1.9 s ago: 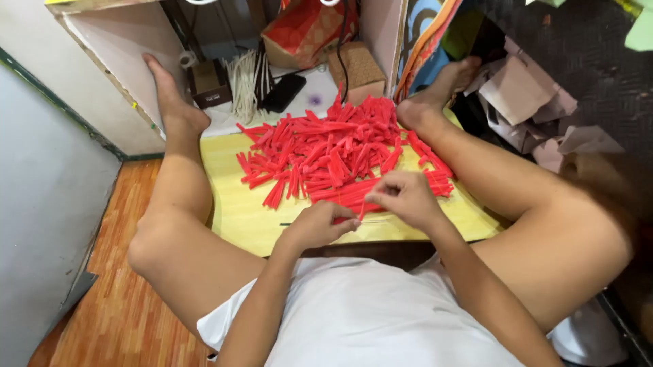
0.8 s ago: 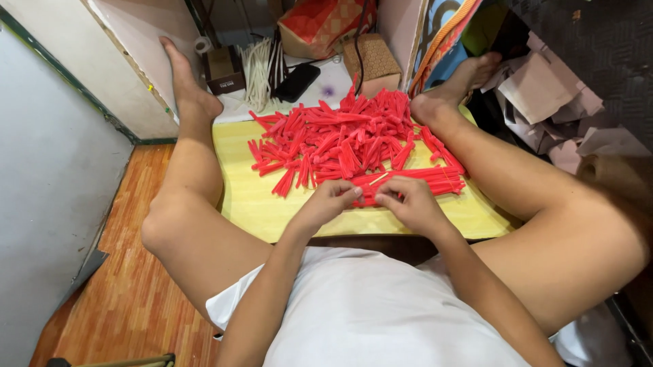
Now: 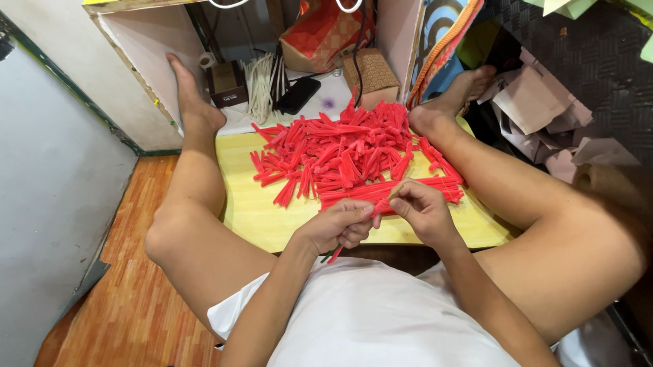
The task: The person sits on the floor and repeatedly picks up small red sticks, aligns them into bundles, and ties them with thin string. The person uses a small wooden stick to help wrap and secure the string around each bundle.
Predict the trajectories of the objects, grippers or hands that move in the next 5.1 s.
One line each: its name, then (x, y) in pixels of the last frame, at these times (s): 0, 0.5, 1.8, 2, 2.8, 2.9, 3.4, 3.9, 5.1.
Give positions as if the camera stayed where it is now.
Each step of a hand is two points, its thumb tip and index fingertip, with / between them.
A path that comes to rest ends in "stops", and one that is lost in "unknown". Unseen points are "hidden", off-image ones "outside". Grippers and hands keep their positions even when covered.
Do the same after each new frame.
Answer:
thin wooden stick with dark end: (375, 209) (369, 255) (345, 211) (347, 210) (364, 182) (364, 183) (377, 200) (377, 202) (379, 187)
small bunch of red pipe cleaners: (369, 214) (372, 255) (372, 208) (372, 208) (366, 188) (366, 189) (364, 199) (357, 201) (378, 206)
left hand: (372, 205)/(374, 224) (369, 254)/(365, 266) (367, 211)/(362, 210) (367, 211)/(362, 210) (365, 189)/(366, 189) (365, 192)/(364, 193) (375, 199)/(372, 183) (362, 197)/(358, 192) (365, 186)/(368, 177)
right hand: (388, 200)/(390, 205) (377, 253)/(382, 257) (378, 203)/(378, 202) (377, 206)/(379, 203) (380, 201)/(373, 203) (381, 200)/(373, 206) (377, 204)/(375, 201) (382, 205)/(381, 203) (380, 202)/(386, 196)

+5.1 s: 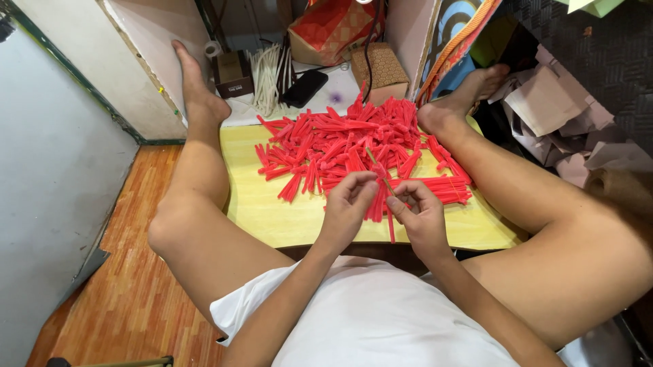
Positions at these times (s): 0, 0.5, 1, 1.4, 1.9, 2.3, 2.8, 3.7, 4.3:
thin wooden stick with dark end: (388, 185) (383, 190) (389, 196) (387, 201) (392, 203) (419, 201) (387, 181) (374, 184) (368, 189)
small bunch of red pipe cleaners: (386, 204) (366, 198) (370, 198) (376, 204) (379, 207) (374, 206) (341, 181) (391, 182) (396, 198)
left hand: (375, 183)/(377, 174) (364, 185)/(365, 189) (370, 195)/(371, 186) (372, 198)/(372, 192) (378, 201)/(374, 198) (377, 198)/(376, 193) (344, 172)/(340, 163) (374, 188)/(375, 177) (377, 192)/(372, 177)
right hand: (389, 199)/(394, 193) (387, 199)/(390, 197) (394, 202)/(394, 198) (398, 203)/(394, 206) (400, 202)/(398, 207) (432, 199)/(431, 208) (398, 197)/(392, 187) (390, 202)/(387, 197) (421, 189)/(406, 174)

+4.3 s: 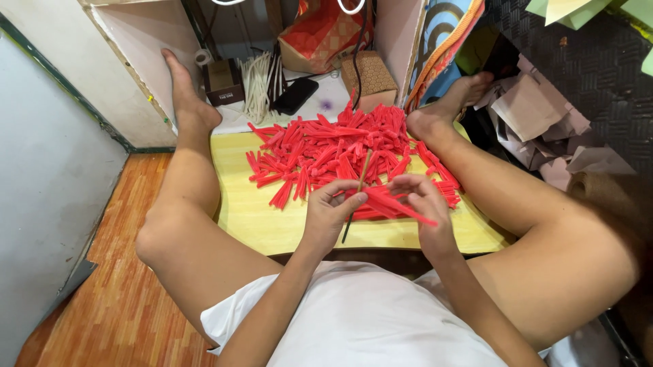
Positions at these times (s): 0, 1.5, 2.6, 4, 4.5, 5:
thin wooden stick with dark end: (358, 194) (361, 198) (368, 217) (362, 221) (360, 214) (365, 214)
small bunch of red pipe cleaners: (386, 202) (362, 211) (385, 213) (386, 216) (378, 211) (361, 216)
left hand: (367, 196)/(362, 182) (366, 205)/(364, 192) (379, 218)/(380, 216) (374, 226)/(381, 228) (366, 219)/(382, 215) (362, 213)/(377, 201)
right hand: (410, 193)/(395, 178) (373, 215)/(373, 212) (392, 186)/(394, 181) (386, 205)/(386, 202) (382, 206)/(382, 207) (381, 214)/(383, 211)

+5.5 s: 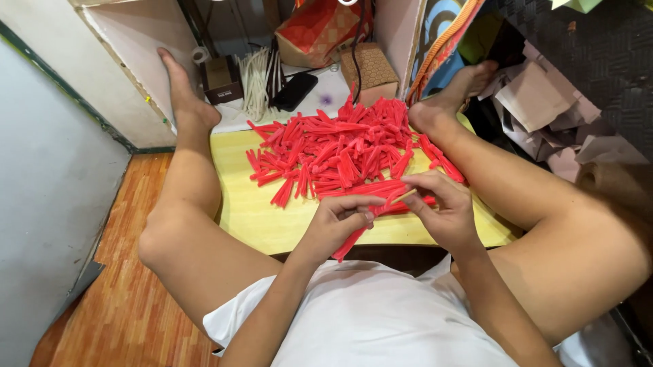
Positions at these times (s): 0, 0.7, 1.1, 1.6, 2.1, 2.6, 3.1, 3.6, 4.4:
thin wooden stick with dark end: (380, 208) (351, 210) (382, 208) (383, 209) (363, 207) (355, 213) (355, 215) (334, 176) hidden
small bunch of red pipe cleaners: (363, 222) (375, 207) (371, 219) (370, 227) (359, 203) (378, 207) (374, 242) (376, 141) hidden
large banded bundle of red pipe cleaners: (391, 195) (391, 195) (391, 195) (391, 195) (391, 195) (391, 195) (391, 195) (391, 195) (372, 202)
left hand: (372, 217)/(384, 198) (359, 212)/(372, 207) (375, 214)/(382, 200) (381, 217)/(388, 206) (367, 209)/(365, 191) (374, 214)/(371, 214) (365, 219)/(360, 223) (329, 183)/(331, 177) (345, 215)/(340, 204)
right hand: (401, 195)/(402, 178) (386, 200)/(392, 201) (395, 210)/(390, 211) (395, 202)/(399, 213) (396, 201)/(393, 201) (385, 214)/(383, 213) (380, 228)/(380, 227) (405, 168)/(428, 142) (391, 201)/(390, 196)

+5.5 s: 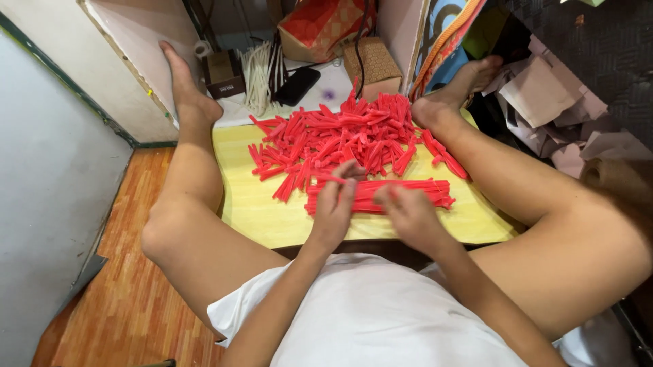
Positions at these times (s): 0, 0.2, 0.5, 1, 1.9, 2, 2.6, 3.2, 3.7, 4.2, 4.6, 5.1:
thin wooden stick with dark end: hidden (362, 219) (393, 203) (377, 206) hidden hidden (399, 189) (370, 214) (390, 204) (389, 201) (390, 207) (407, 199)
large banded bundle of red pipe cleaners: (379, 197) (383, 202) (378, 201) (378, 201) (360, 213) (357, 214) (359, 211) (362, 212) (357, 212) (363, 205) stops
single red pipe cleaner: (337, 180) (322, 198) (330, 211) (366, 192) (334, 200) (324, 195) (278, 185) (292, 187) (278, 190) (355, 190) (359, 201) (370, 203)
single red pipe cleaner: hidden hidden hidden hidden hidden hidden (407, 273) (386, 269) stops
left hand: (352, 181)/(358, 163) (301, 170)/(317, 161) (314, 165)/(330, 168) (373, 183)/(389, 179) (307, 162)/(317, 169) (287, 159)/(297, 163) (222, 167)/(230, 154) (243, 163)/(252, 151) (232, 160)/(244, 155) (358, 189)/(364, 196) (359, 189)/(368, 201) (373, 198)/(375, 216)
right hand: (380, 197)/(375, 197) (354, 220)/(355, 230) (375, 190)/(375, 209) (365, 206)/(371, 218) (335, 244)/(334, 233) (348, 246)/(349, 237) (385, 196)/(382, 192) (350, 210)/(360, 227) (376, 210)/(376, 209) (371, 201)/(372, 199) (370, 201)/(370, 198) (381, 194)/(380, 184)

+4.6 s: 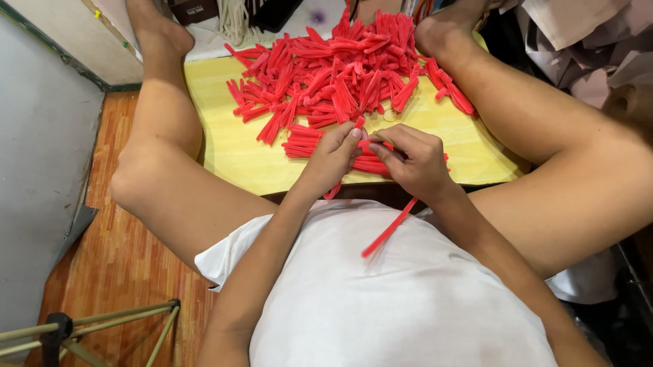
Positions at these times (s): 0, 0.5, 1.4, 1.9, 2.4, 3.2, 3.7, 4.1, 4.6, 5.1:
thin wooden stick with dark end: (392, 149) (412, 138) (376, 131) (356, 120) (383, 139) (359, 125) (370, 123) (368, 128) (392, 123) (390, 127)
single red pipe cleaner: (357, 143) (369, 145) (298, 129) (369, 130) (296, 126) (346, 129) (288, 118) (292, 121) (366, 136) (372, 152)
left hand: (357, 129)/(367, 143) (373, 138)/(374, 159) (277, 98)/(293, 104) (388, 141)/(396, 156) (248, 104)/(264, 119) (345, 134)/(356, 144) (261, 105)/(270, 118) (267, 110)/(281, 121) (362, 129)/(374, 141) (367, 140)/(372, 163)
right hand: (370, 142)/(369, 139) (382, 134)/(381, 122) (358, 126)/(349, 115) (363, 129)/(358, 126) (386, 138)/(378, 144) (361, 125)/(356, 132) (369, 125)/(358, 139) (358, 136)/(357, 144) (379, 125)/(381, 131) (374, 134)/(367, 136)

